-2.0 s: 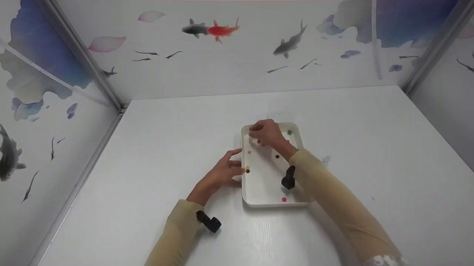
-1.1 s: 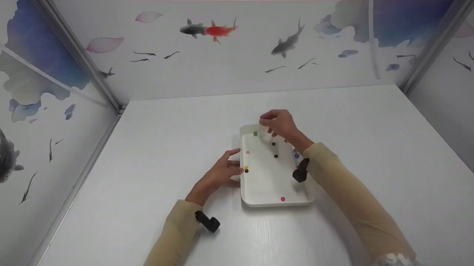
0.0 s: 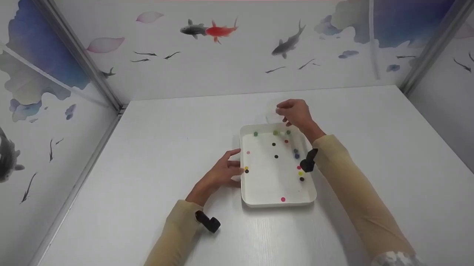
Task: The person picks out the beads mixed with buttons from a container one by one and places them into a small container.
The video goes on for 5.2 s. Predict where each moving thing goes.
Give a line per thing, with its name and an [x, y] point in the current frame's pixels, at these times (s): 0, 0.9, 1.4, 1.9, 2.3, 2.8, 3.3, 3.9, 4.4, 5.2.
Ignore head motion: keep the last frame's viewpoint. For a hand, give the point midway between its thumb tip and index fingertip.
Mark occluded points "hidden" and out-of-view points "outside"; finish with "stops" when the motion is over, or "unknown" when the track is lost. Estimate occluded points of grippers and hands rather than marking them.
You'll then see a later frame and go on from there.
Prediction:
right hand: [280, 110] [281, 112] [283, 112] [277, 113] [272, 116] [267, 121] [265, 124] [264, 128] [262, 131] [260, 135]

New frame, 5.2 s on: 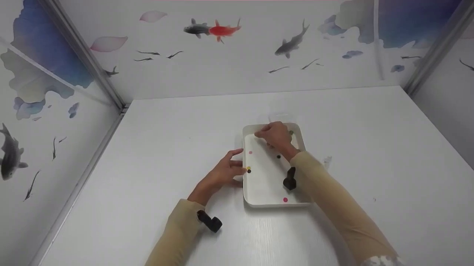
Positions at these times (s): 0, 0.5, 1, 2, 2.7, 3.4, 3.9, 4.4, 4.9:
teal green bead: hidden hidden hidden hidden [260, 126] [266, 115] [276, 110] [281, 112] [282, 113]
right hand: [262, 135] [262, 137] [263, 136] [262, 132] [264, 126] [270, 116] [280, 110] [285, 111] [286, 113]

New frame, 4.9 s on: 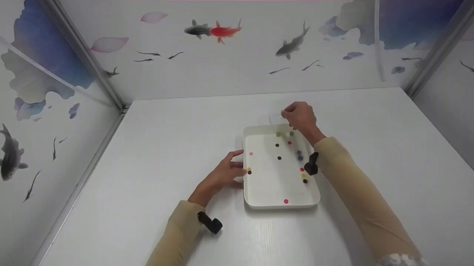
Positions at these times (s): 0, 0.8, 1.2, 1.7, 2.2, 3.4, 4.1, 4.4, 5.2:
right hand: [287, 114] [287, 113] [287, 109] [289, 109] [290, 112] [292, 133] [297, 147] [299, 148] [301, 153]

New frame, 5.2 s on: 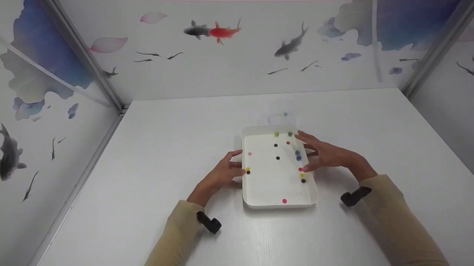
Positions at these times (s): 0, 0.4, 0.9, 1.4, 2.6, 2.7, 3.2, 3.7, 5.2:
left hand: [248, 162] [248, 162] [248, 162] [248, 162] [248, 162] [248, 162] [244, 156] [251, 149] [271, 129]

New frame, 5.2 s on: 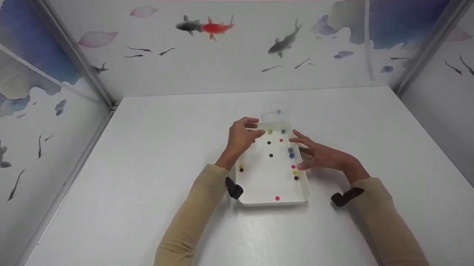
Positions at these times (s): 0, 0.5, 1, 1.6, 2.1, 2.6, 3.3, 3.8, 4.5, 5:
left hand: [265, 127] [261, 124] [264, 127] [269, 131] stops

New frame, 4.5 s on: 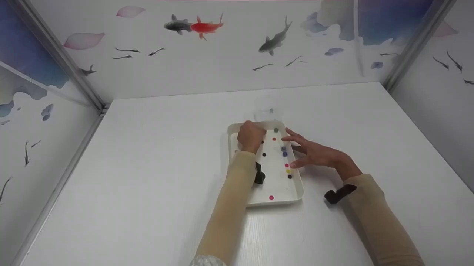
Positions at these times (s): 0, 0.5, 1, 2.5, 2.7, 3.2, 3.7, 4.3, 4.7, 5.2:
left hand: [262, 132] [263, 132] [267, 130] [268, 111] [267, 110] [268, 112] [268, 112] [270, 114] [275, 120] [277, 129]

